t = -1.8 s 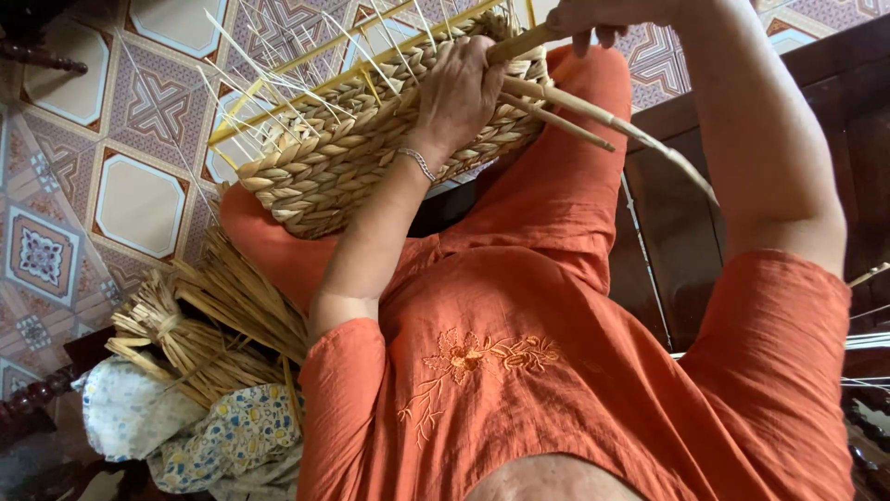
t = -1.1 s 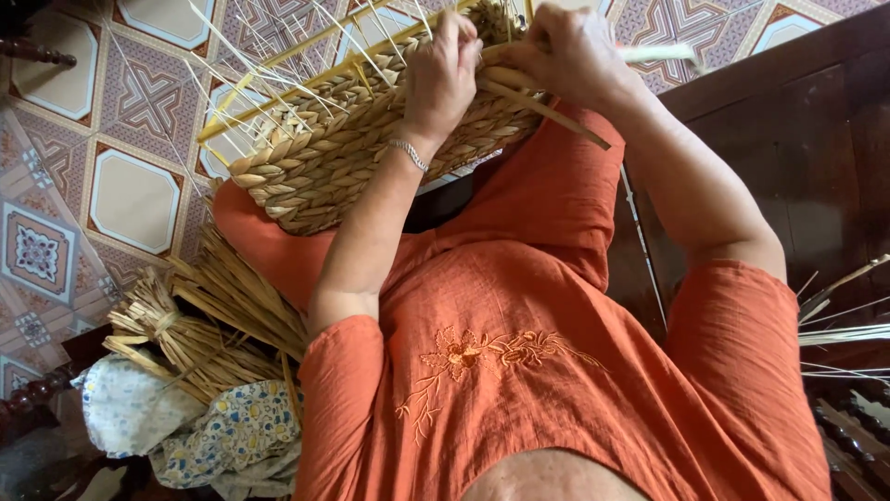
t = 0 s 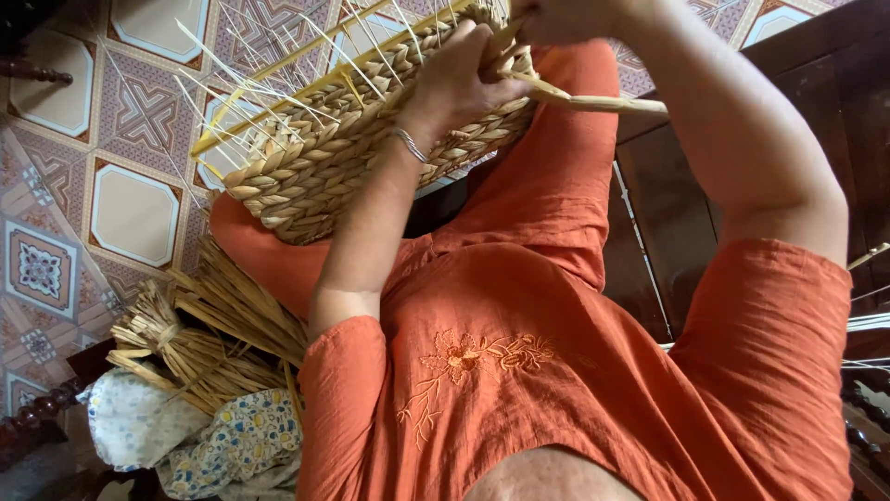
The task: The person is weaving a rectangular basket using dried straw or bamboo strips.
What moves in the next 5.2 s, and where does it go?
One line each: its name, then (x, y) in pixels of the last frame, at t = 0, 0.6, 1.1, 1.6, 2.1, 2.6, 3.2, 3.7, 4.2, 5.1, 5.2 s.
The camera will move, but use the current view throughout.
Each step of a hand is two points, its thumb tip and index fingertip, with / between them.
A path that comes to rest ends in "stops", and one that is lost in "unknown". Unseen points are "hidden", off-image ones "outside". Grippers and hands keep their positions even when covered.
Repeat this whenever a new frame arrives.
rectangular woven straw basket with yellow frame: (364, 128) (366, 129) (361, 128) (366, 124) (365, 123) (367, 121) (364, 122) (366, 117) (360, 120) (353, 90) (355, 95)
long pale dried straw strip: (591, 102) (565, 95) (679, 29) (679, 11) outside (626, 16) (577, 82) (685, 82) (675, 84) (456, 134) (421, 142)
tan dried straw strip: (503, 39) (486, 46) (523, 78) (525, 38) outside outside outside outside (274, 31) (310, 80) (315, 87)
left hand: (525, 87)/(487, 71) (474, 73)/(478, 81) (479, 25)/outside (507, 50)/(504, 32) (500, 41)/(492, 43) (491, 29)/(489, 31) (492, 23)/(486, 20) (520, 32)/(497, 67) (497, 16)/(499, 31) unknown
right hand: (533, 20)/(538, 18) (503, 43)/(528, 14) (548, 60)/(554, 29) unknown

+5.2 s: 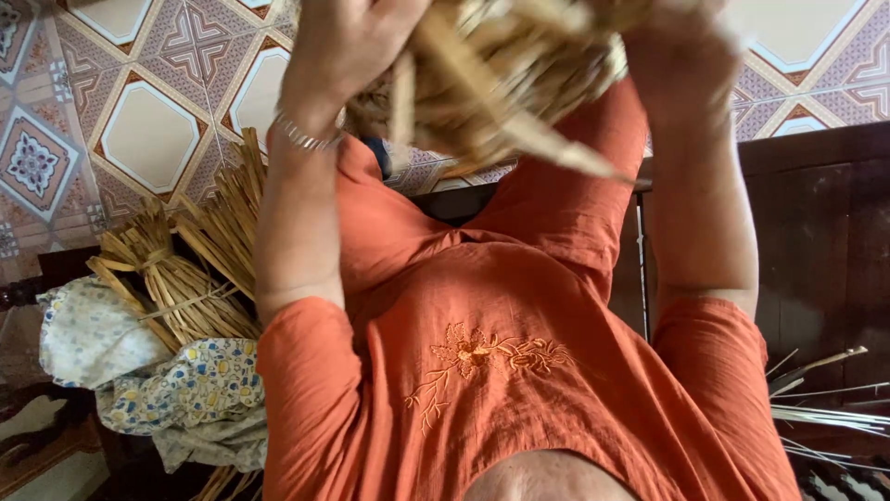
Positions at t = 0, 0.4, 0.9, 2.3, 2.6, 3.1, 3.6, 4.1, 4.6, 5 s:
rectangular woven straw basket with yellow frame: (487, 63) (450, 119) (438, 118) (435, 108) (443, 106) (449, 105) (450, 104) (451, 102) (447, 114) (448, 117)
long pale dried straw strip: (521, 128) (433, 265) (423, 251) (371, 129) (379, 122) (512, 172) (496, 161) (494, 173) (544, 241) (494, 202)
tan dried straw strip: (428, 48) (454, 85) (533, 129) hidden hidden (528, 60) (546, 93) (563, 124) (522, 132) (440, 121)
left hand: (400, 8)/(407, 16) (340, 129)/(347, 132) (322, 130)/(325, 121) (356, 135)/(329, 107) (344, 131)/(325, 95) (388, 128)/(382, 115) (377, 130)/(374, 116) (382, 126)/(370, 116) (366, 128)/(356, 116) (375, 113)/(345, 89)
right hand: (639, 21)/(609, 27) (512, 134)/(510, 120) (619, 109)/(596, 126) (381, 124)/(394, 115) (396, 123)/(419, 109) (388, 107)/(396, 94) (400, 117)/(405, 108) (397, 112)/(418, 111) (379, 148)/(422, 132) (465, 126)/(489, 125)

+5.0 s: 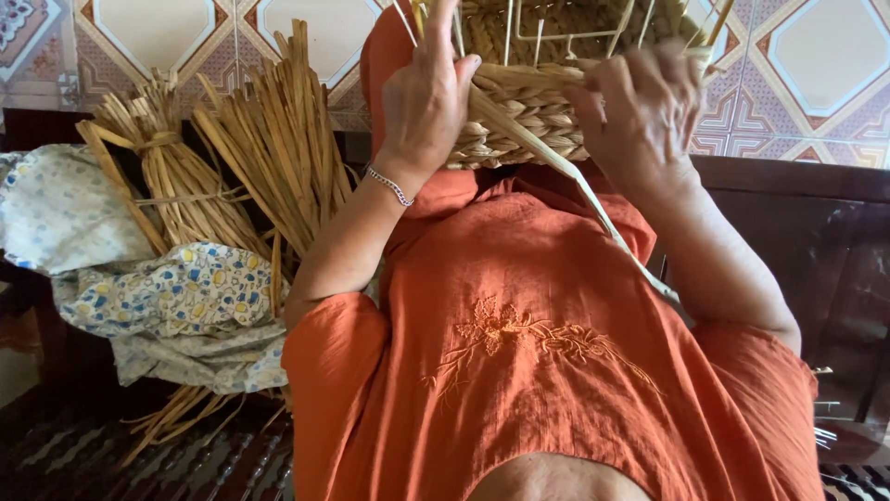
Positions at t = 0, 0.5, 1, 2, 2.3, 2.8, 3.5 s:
long pale dried straw strip: (577, 177) (545, 77) (532, 63) (743, 107) (580, 121) (766, 205) (660, 163)
tan dried straw strip: (542, 74) (725, 126) hidden hidden (717, 64) (722, 68) (651, 106)
left hand: (471, 47)/(456, 8) (482, 78)/(509, 65) (500, 83)/(496, 62) (508, 68)/(535, 51) (528, 117)/(523, 100) (521, 86)/(505, 96) (528, 64)/(526, 38)
right hand: (571, 87)/(595, 92) (571, 81)/(592, 82) (547, 47)/(580, 51) (576, 93)/(596, 91) (556, 53)/(591, 50) (559, 65)/(605, 64) (651, 185)/(670, 174)

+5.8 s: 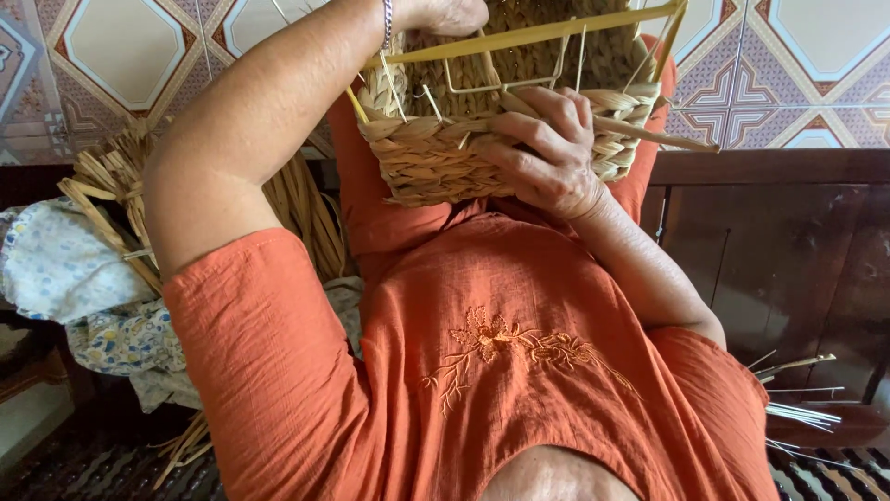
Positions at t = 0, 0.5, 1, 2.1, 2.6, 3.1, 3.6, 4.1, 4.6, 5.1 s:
rectangular woven straw basket with yellow frame: (508, 95) (501, 95) (503, 89) (503, 86) (498, 82) (483, 63) (491, 68) stops
long pale dried straw strip: hidden hidden (484, 23) (600, 21) (586, 53) (573, 85) (561, 115) (724, 104) (549, 60) (599, 59)
tan dried straw strip: (633, 132) (621, 139) (624, 139) (676, 166) hidden hidden hidden hidden (574, 116) (574, 112)
right hand: (494, 145)/(479, 140) (465, 143)/(467, 115) (488, 139)/(479, 111) (565, 85)/(572, 37) (541, 85)/(558, 102) (498, 98)/(493, 83) (625, 142)/(613, 124) (571, 104)/(589, 97) (553, 58)/(564, 47) (579, 58)/(639, 64)

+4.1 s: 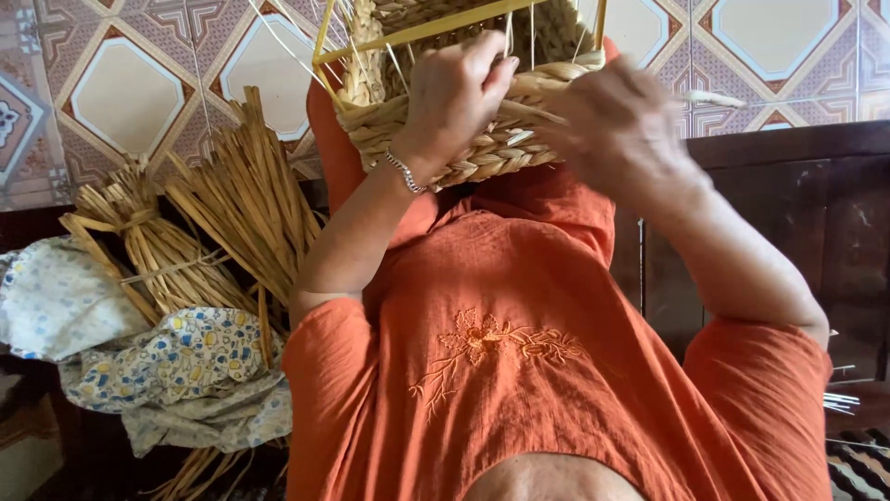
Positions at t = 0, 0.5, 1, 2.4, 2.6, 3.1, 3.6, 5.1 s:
rectangular woven straw basket with yellow frame: (470, 86) (467, 85) (467, 85) (501, 111) (470, 113) (461, 111) (464, 114) (477, 108)
long pale dried straw strip: (688, 96) (518, 74) (566, 68) (579, 93) (578, 109) (571, 170) (570, 170) (574, 113)
tan dried straw strip: hidden (553, 124) (551, 120) (553, 146) (553, 146) hidden hidden hidden
fresh long dried straw strip: hidden hidden hidden (289, 153) (306, 141) (586, 98) (577, 100) (757, 118)
left hand: (512, 57)/(502, 51) (515, 118)/(513, 88) (492, 89)/(482, 94) (285, 161)/(284, 154) (321, 142)/(330, 126) (510, 136)/(512, 118) (499, 109)/(497, 100) (518, 133)/(546, 102)
right hand: (545, 113)/(561, 104) (519, 72)/(529, 60) (549, 70)/(605, 69) (618, 99)/(638, 108) (583, 83)/(613, 87) (596, 92)/(575, 76) (698, 100)/(690, 91) (593, 104)/(615, 98)

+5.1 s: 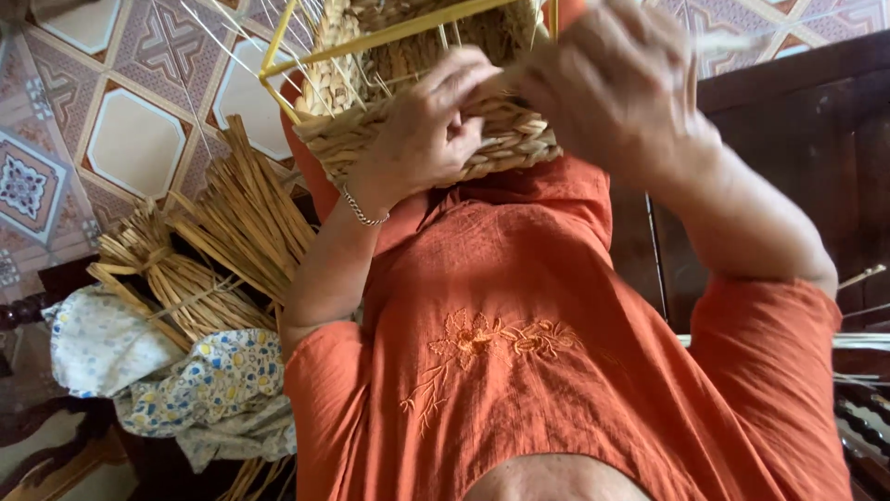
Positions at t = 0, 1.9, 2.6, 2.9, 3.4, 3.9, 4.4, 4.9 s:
long pale dried straw strip: (521, 77) (577, 121) (556, 100) (551, 94) hidden hidden hidden hidden
fresh long dried straw strip: (716, 45) (575, 56) (552, 67) (574, 57) (552, 22) (524, 9) outside (568, 10)
left hand: (474, 108)/(495, 69) (554, 97)/(529, 77) (506, 59)/(502, 60) (513, 45)/outside (534, 68)/(532, 40) (514, 53)/(515, 38) (552, 70)/(532, 49) (394, 105)/(391, 85)
right hand: (534, 64)/(555, 53) (598, 25)/(615, 24) (561, 66)/(590, 49) (566, 134)/(592, 106) (619, 45)/(609, 26) (538, 38)/(522, 24) (563, 30)/(562, 6) (590, 6)/(574, 18)

